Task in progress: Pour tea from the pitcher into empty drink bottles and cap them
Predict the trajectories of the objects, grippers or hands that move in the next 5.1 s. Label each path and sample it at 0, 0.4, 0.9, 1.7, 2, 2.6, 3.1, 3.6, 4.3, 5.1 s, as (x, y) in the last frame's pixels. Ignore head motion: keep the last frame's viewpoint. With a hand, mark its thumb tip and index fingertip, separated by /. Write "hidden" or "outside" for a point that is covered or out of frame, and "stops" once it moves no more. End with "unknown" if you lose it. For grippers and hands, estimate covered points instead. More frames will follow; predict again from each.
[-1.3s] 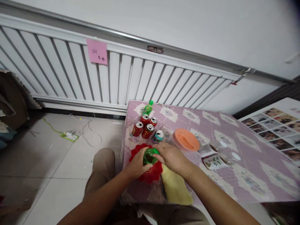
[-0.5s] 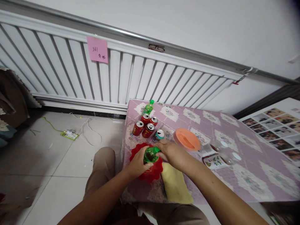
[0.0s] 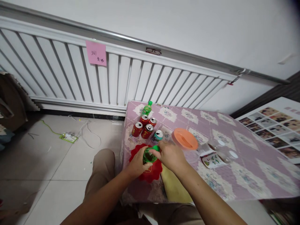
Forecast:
yellow cloth: (174, 187) (174, 187) (174, 187) (174, 187) (174, 187) (174, 187) (176, 177) (172, 159) (168, 152) (163, 149)
right hand: (151, 150)/(158, 149) (154, 153)/(154, 150) (155, 155)/(152, 145) (155, 152)/(156, 147) (156, 152)/(152, 144) (164, 158)/(168, 149) (173, 182)/(174, 173) (160, 160)/(171, 146) (160, 150)/(160, 145) (155, 148)/(155, 141)

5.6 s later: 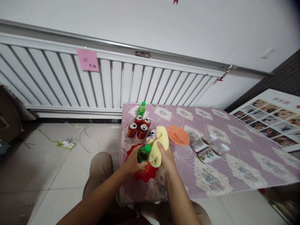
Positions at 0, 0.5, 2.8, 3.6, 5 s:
yellow cloth: (159, 146) (158, 153) (154, 146) (152, 152) hidden
right hand: (157, 142)/(157, 138) (155, 152)/(157, 148) (153, 145)/(155, 141) (146, 154)/(155, 146) unknown

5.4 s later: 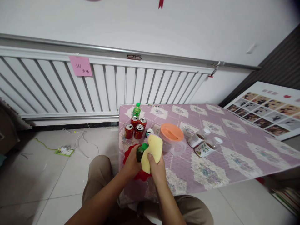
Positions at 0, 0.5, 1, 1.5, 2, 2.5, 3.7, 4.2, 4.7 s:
yellow cloth: (153, 152) (153, 156) (153, 172) (160, 164) (151, 157) (150, 173) (150, 161) (155, 163) (149, 151)
left hand: (147, 162)/(141, 145) (145, 156)/(141, 139) (142, 157)/(143, 138) (143, 147)/(136, 136) (146, 163)/(142, 144) (143, 163)/(143, 141) (141, 161)/(140, 143) (143, 150)/(136, 138) (144, 161)/(141, 143)
right hand: (149, 153)/(152, 147) (149, 156)/(150, 151) (160, 158)/(150, 154) (157, 162)/(155, 156) (148, 157)/(150, 146) (155, 158)/(145, 156) (150, 155)/(146, 152) (157, 157)/(151, 153) (146, 149)/(146, 144)

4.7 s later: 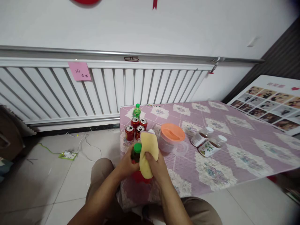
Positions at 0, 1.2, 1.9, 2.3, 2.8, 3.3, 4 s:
green plastic tea bottle: (136, 154) (136, 152) (140, 164) (141, 162) (136, 149) (138, 154) hidden
yellow cloth: (149, 153) (152, 164) (151, 155) (151, 149) (151, 164) (164, 165) (158, 154)
left hand: (145, 164)/(141, 145) (140, 155)/(136, 144) (146, 176)/(145, 156) (146, 173)/(148, 153) (139, 154)/(136, 144) (143, 160)/(139, 146) unknown
right hand: (146, 151)/(146, 146) (154, 156)/(149, 153) (147, 154)/(146, 146) (148, 147)/(146, 144) (152, 155)/(146, 154) (162, 162)/(159, 156) (154, 153)/(156, 144)

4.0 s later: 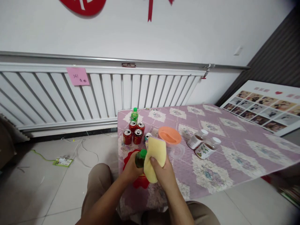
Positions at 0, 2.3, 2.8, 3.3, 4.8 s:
yellow cloth: (155, 157) (153, 158) (154, 163) (152, 162) (173, 170)
right hand: (151, 156)/(154, 147) (149, 158)/(153, 153) (152, 163)/(153, 157) (146, 163)/(152, 158) (171, 173)/(178, 166)

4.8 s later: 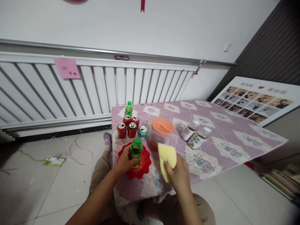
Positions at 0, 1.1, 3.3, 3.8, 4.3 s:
green plastic tea bottle: (135, 151) (135, 153) (214, 148) (212, 147) (212, 147)
yellow cloth: (167, 159) (164, 166) stops
left hand: (135, 159)/(134, 146) (135, 159)/(134, 147) (134, 174)/(143, 169) unknown
right hand: (165, 161)/(171, 154) (158, 169)/(161, 159) (204, 151)/(209, 151) (200, 162)/(210, 162) (166, 159)/(164, 157)

